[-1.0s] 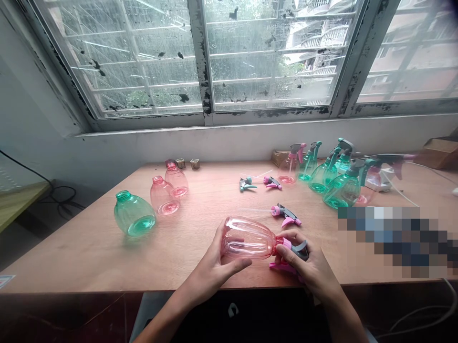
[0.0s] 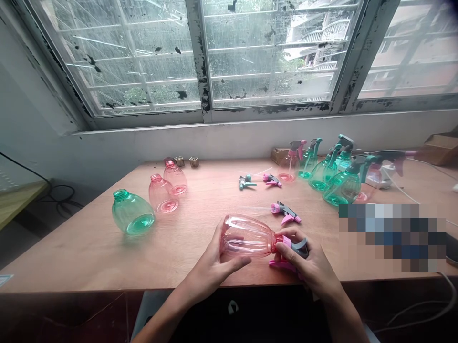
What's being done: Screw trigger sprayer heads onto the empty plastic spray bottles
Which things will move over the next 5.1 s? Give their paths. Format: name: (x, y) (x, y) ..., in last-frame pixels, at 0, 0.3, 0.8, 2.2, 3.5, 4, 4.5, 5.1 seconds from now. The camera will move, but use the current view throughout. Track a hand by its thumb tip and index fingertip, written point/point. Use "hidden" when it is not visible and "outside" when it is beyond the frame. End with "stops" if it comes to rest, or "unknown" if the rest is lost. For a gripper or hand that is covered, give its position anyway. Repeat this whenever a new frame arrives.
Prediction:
left hand: (249, 255)/(232, 215) (249, 254)/(232, 215) (249, 255)/(232, 213) (250, 255)/(243, 227) (245, 248)/(235, 219) (248, 252)/(230, 209) (246, 256)/(227, 213) (243, 242)/(238, 213)

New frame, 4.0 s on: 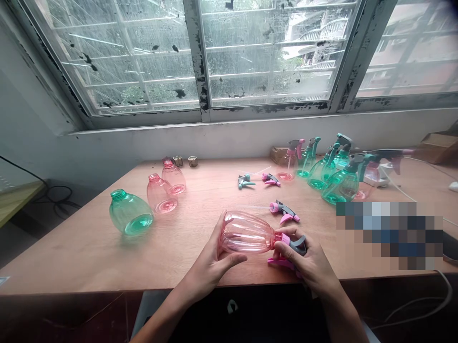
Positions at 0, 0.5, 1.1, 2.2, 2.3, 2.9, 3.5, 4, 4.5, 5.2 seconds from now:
left hand: (247, 252)/(228, 209) (245, 256)/(225, 212) (241, 242)/(236, 213) (242, 247)/(230, 217) (243, 246)/(231, 217) (246, 257)/(226, 214) (243, 251)/(229, 213) stops

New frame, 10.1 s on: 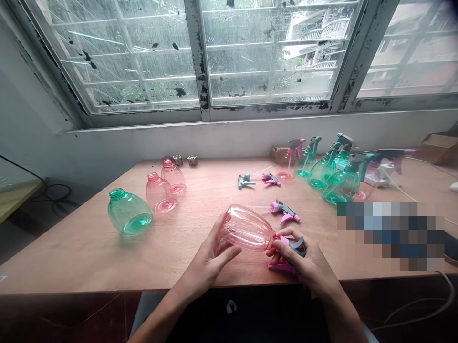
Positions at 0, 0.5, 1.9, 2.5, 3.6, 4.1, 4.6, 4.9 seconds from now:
left hand: (241, 246)/(230, 209) (235, 235)/(231, 209) (235, 235)/(227, 209) (235, 235)/(230, 210) (234, 234)/(230, 216) (235, 235)/(230, 217) (231, 232)/(230, 217) (236, 234)/(235, 216)

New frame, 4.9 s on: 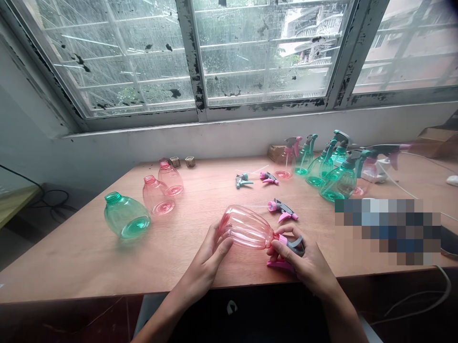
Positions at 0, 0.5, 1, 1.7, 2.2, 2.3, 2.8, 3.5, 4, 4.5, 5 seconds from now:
left hand: (233, 236)/(232, 217) (220, 231)/(226, 215) (233, 236)/(230, 211) (227, 232)/(231, 225) (233, 234)/(233, 217) (234, 235)/(234, 216) (234, 239)/(231, 220) (235, 241)/(229, 223) (240, 251)/(229, 224) (231, 238)/(229, 226) (235, 240)/(231, 222)

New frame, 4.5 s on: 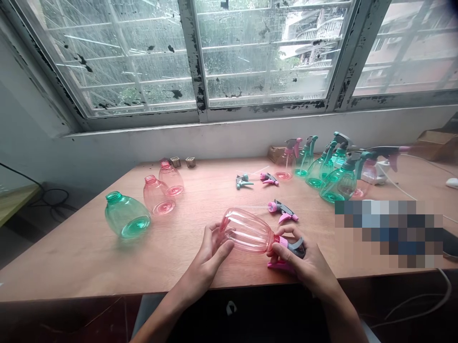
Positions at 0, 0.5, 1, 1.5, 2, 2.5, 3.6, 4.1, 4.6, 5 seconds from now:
left hand: (231, 238)/(229, 226) (235, 240)/(232, 222) (229, 235)/(230, 224) (229, 236)/(227, 217) (236, 249)/(228, 215) (242, 256)/(227, 212) (231, 238)/(229, 214) (231, 240)/(225, 213) (234, 239)/(231, 212) (236, 250)/(227, 214)
right hand: (273, 243)/(275, 239) (274, 241)/(277, 238) (270, 249)/(275, 241) (270, 252)/(275, 244) (274, 246)/(277, 241) (276, 244)/(277, 238) (273, 249)/(273, 239) (273, 248)/(273, 239) (272, 250)/(272, 239) (285, 234)/(274, 233)

